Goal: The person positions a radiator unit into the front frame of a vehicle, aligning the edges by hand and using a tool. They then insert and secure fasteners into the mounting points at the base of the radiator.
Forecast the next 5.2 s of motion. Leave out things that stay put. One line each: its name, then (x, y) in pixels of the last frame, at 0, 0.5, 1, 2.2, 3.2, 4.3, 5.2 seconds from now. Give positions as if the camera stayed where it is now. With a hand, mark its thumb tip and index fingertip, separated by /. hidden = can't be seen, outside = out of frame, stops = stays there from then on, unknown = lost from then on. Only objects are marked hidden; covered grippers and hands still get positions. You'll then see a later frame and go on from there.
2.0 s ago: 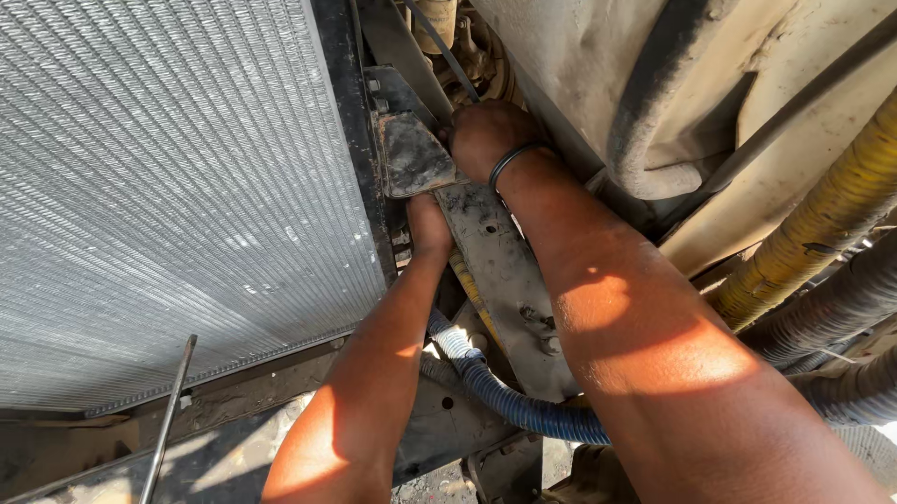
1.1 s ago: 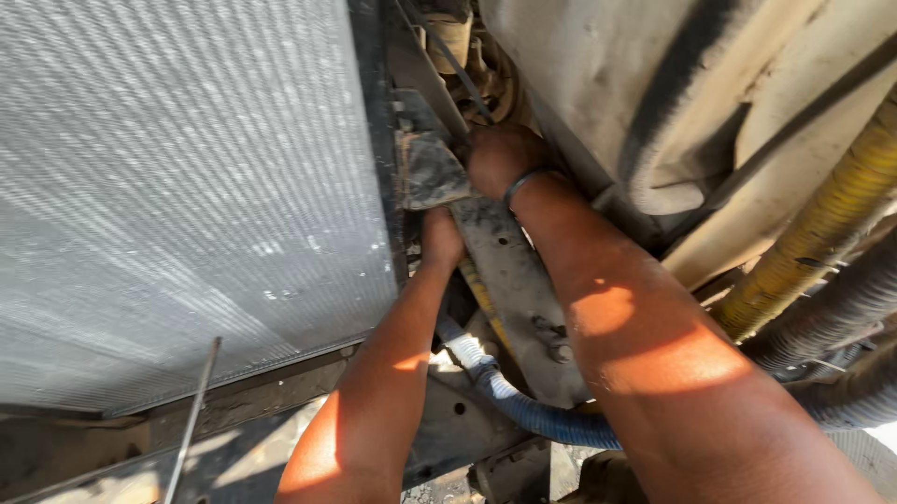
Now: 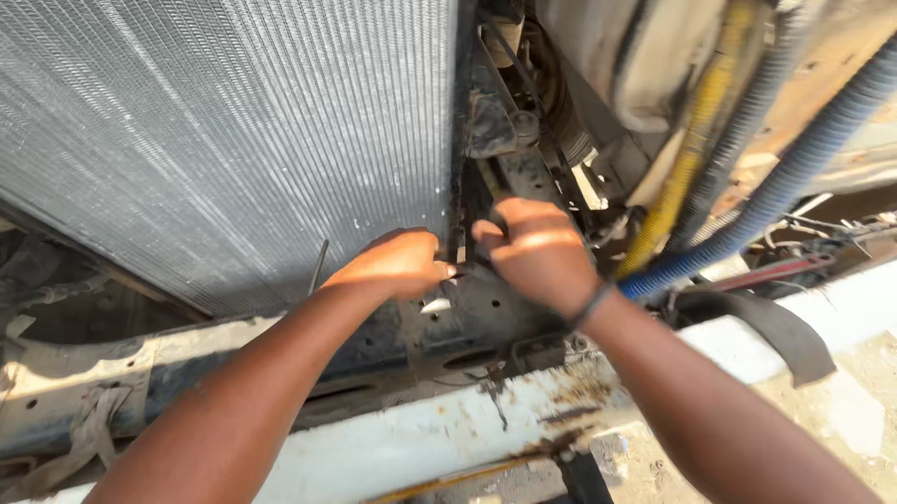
small dark metal fastener: hidden hidden hidden outside (525, 295) (468, 403) (469, 405)
left hand: (452, 273)/(434, 267) (507, 481)/(479, 402) outside outside (404, 403)/(388, 379) (404, 403)/(388, 386) (406, 408)/(391, 402)
right hand: (485, 230)/(502, 229) outside outside outside/(488, 491) (434, 435)/(459, 408) (436, 412)/(464, 400) (435, 412)/(462, 403)

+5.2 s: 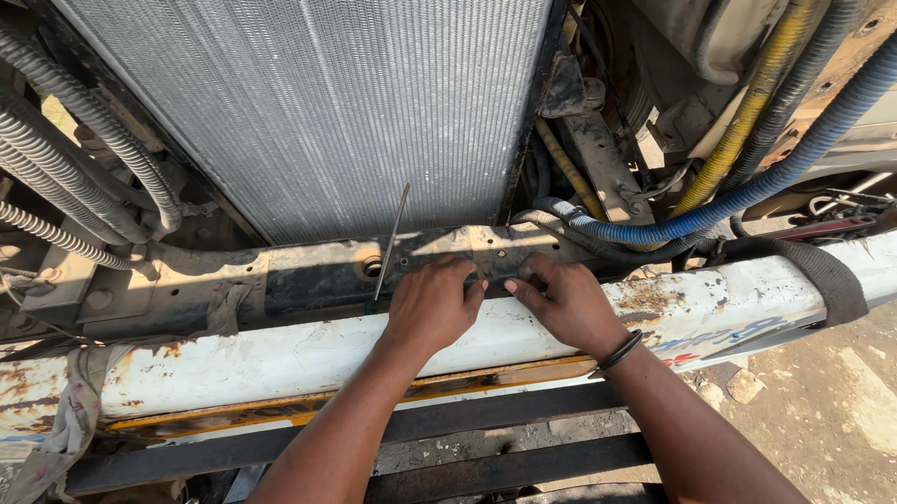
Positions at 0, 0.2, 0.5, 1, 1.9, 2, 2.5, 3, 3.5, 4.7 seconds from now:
small dark metal fastener: (535, 283) (534, 281) (535, 284) (535, 283) (539, 283) (538, 280) (539, 280) (538, 280) (534, 279) (526, 268)
left hand: (480, 287)/(464, 285) (480, 286)/(463, 285) (480, 288)/(463, 285) (478, 290)/(463, 284) (482, 288)/(469, 282) (483, 288)/(469, 282) (485, 287)/(470, 283) (484, 289)/(468, 284) (481, 287)/(466, 283) (404, 255)/(388, 258)

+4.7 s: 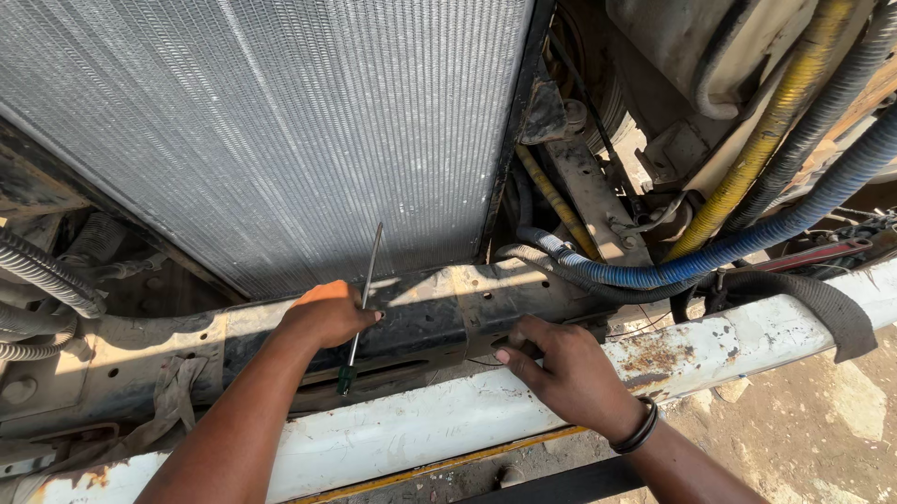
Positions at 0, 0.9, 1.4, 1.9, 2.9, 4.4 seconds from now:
small dark metal fastener: (520, 343) (522, 358) (524, 357) (528, 357) (530, 359) hidden
left hand: (379, 318)/(361, 321) (366, 319)/(341, 323) (369, 315)/(347, 321) (374, 315)/(355, 317) (362, 303)/(342, 301) (433, 326)/(411, 316)

